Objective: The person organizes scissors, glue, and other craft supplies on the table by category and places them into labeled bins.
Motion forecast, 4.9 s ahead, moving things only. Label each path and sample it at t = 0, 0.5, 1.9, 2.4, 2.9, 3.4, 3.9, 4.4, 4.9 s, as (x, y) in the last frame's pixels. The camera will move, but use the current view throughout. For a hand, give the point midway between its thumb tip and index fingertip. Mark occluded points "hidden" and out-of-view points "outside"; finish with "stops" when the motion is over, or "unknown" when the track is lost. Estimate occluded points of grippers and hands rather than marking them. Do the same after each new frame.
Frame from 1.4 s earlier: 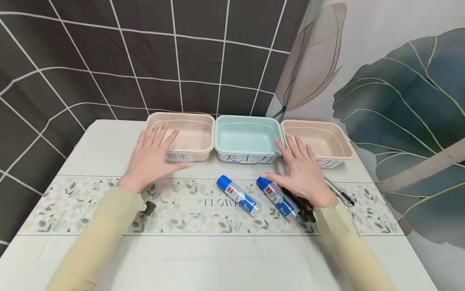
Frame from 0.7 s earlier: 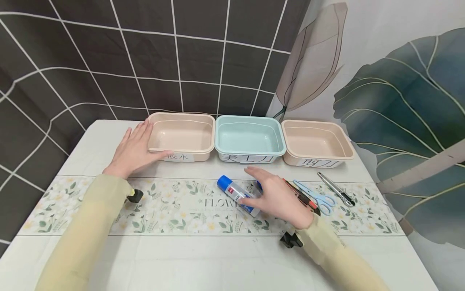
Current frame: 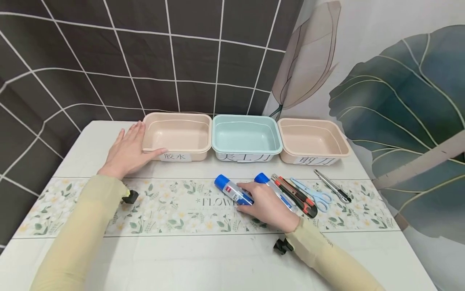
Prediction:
clear glue bottle with blue cap: (236, 193) (236, 193) (212, 137) (186, 122) (175, 133) (178, 139) (182, 135) stops
right hand: (239, 197) (240, 195) (218, 142) (192, 126) (184, 134) (181, 133) (179, 120) (189, 119) (204, 126)

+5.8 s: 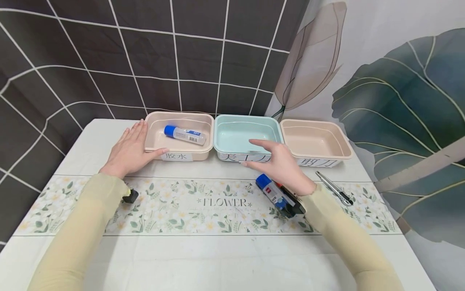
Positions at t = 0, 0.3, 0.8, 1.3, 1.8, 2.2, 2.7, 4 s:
clear glue bottle with blue cap: (275, 195) (275, 195) (275, 195) (276, 196) (276, 195) (275, 195) (275, 193) (235, 160)
right hand: (248, 151) (261, 160) (276, 178) (282, 197) (282, 201) (282, 201) (281, 197) (244, 165)

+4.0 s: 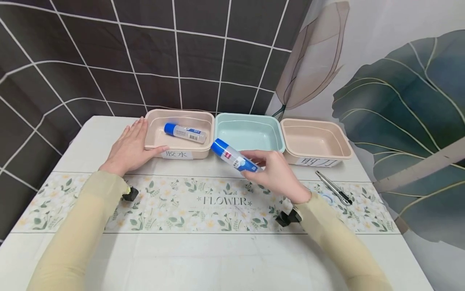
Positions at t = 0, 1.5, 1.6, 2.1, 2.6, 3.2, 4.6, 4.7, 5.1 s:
clear glue bottle with blue cap: (236, 158) (186, 128) (184, 128) (176, 138) (173, 142) stops
right hand: (244, 164) (193, 129) (191, 129) (181, 135) (181, 125) (186, 115) (261, 145) (265, 147) (285, 157)

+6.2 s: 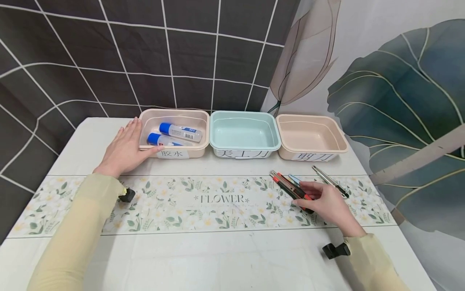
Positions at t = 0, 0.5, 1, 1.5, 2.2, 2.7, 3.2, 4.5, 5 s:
red and black utility knife: (292, 192) (292, 191) (292, 189) (288, 167) (261, 126) (243, 124) (240, 136) (240, 141) (240, 141)
right hand: (300, 193) (301, 195) (301, 193) (297, 170) (272, 131) (253, 128) (250, 137) (256, 126) (264, 131)

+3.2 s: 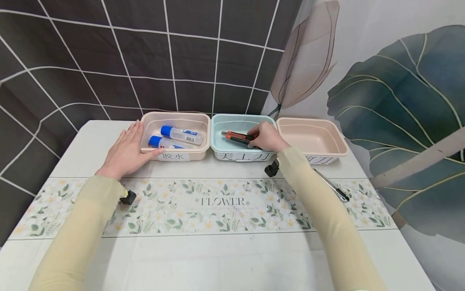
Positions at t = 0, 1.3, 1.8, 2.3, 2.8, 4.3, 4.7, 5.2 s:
right hand: (251, 139) (256, 129) (264, 133) (275, 146) (295, 152) (337, 176) (336, 183) (337, 187)

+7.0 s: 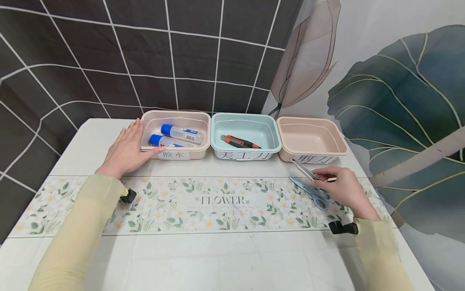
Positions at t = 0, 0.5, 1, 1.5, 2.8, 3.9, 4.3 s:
slim silver utility knife with black end: (309, 172) (297, 166) (276, 145) (260, 122) (248, 139) stops
right hand: (316, 178) (303, 171) (283, 150) (268, 127) (254, 123) (277, 138) (287, 149)

